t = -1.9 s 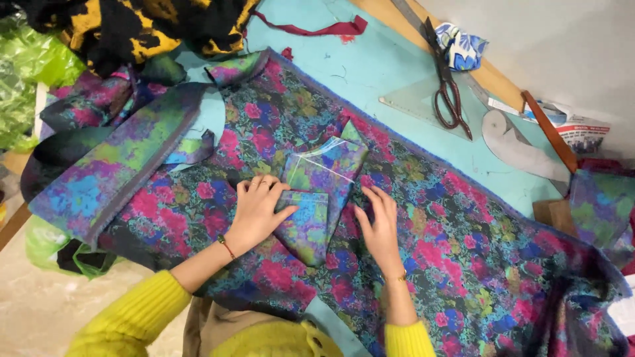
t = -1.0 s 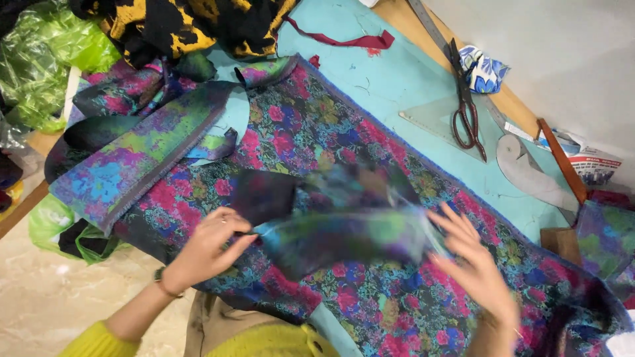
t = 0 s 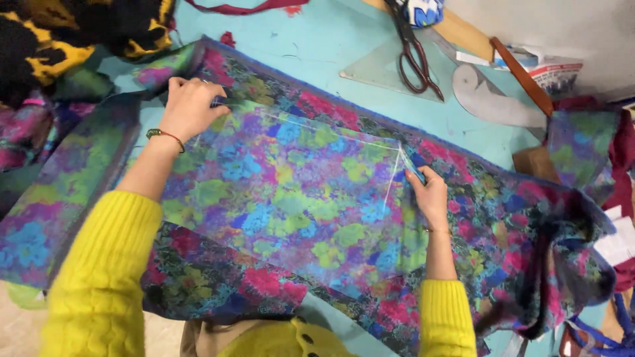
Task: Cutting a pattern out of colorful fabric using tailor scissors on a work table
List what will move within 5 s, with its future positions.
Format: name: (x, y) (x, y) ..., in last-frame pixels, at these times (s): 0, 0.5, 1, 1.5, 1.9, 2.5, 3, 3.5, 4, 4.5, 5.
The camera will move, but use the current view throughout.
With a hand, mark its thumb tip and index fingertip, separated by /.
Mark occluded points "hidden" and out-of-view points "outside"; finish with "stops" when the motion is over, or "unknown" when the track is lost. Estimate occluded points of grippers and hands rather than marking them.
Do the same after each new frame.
chalk-marked floral fabric sleeve piece: (293, 193) (297, 195) (310, 192) (301, 196) (294, 193) (298, 191) (303, 192) (299, 188) (303, 186) (319, 194) (317, 191)
left hand: (226, 113)/(220, 101) (180, 147)/(165, 130) (132, 179)/(123, 174) (176, 194)/(153, 195) (173, 187)/(161, 189) (183, 178)/(168, 178) (184, 173)/(171, 172) (181, 168)/(173, 168) (206, 180)/(195, 176) (340, 255)/(350, 242) (343, 257)/(351, 248)
right hand: (408, 176)/(410, 180) (419, 188)/(426, 185) (425, 183)/(429, 187) (424, 181)/(430, 181) (422, 184)/(429, 183) (424, 189)/(428, 192) (425, 193)/(430, 193) (428, 190)/(432, 197) (492, 227)/(491, 228) (333, 275)/(335, 263) (328, 276)/(331, 266)

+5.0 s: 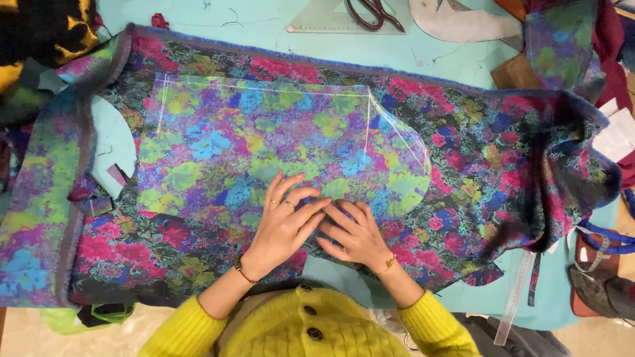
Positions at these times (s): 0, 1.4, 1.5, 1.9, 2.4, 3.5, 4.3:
left hand: (323, 212)/(328, 202) (328, 206)/(323, 222) (326, 208)/(319, 222) (320, 224)/(316, 230) (324, 212)/(316, 205) (265, 188)/(261, 174) (258, 168)/(245, 150)
right hand: (318, 236)/(319, 225) (339, 214)/(350, 208) (337, 215)/(346, 211) (332, 226)/(329, 225) (355, 210)/(361, 198) (417, 152)/(431, 153) (416, 153)/(429, 156)

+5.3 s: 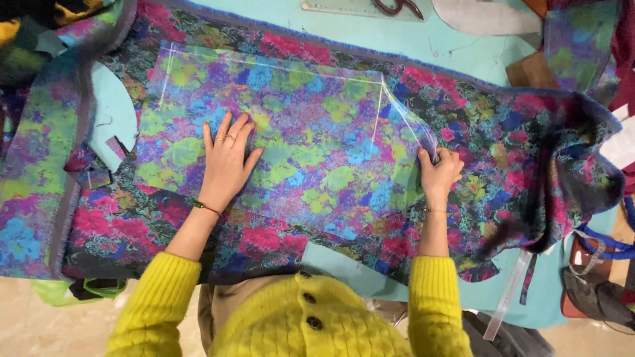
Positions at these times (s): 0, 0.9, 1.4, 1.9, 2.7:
left hand: (262, 146)/(254, 127) (258, 151)/(237, 128) (257, 151)/(233, 131) (257, 154)/(231, 131) (243, 142)/(203, 122)
right hand: (421, 152)/(432, 156) (424, 151)/(435, 154) (425, 148)/(435, 152) (428, 147)/(440, 150) (428, 142)/(437, 146)

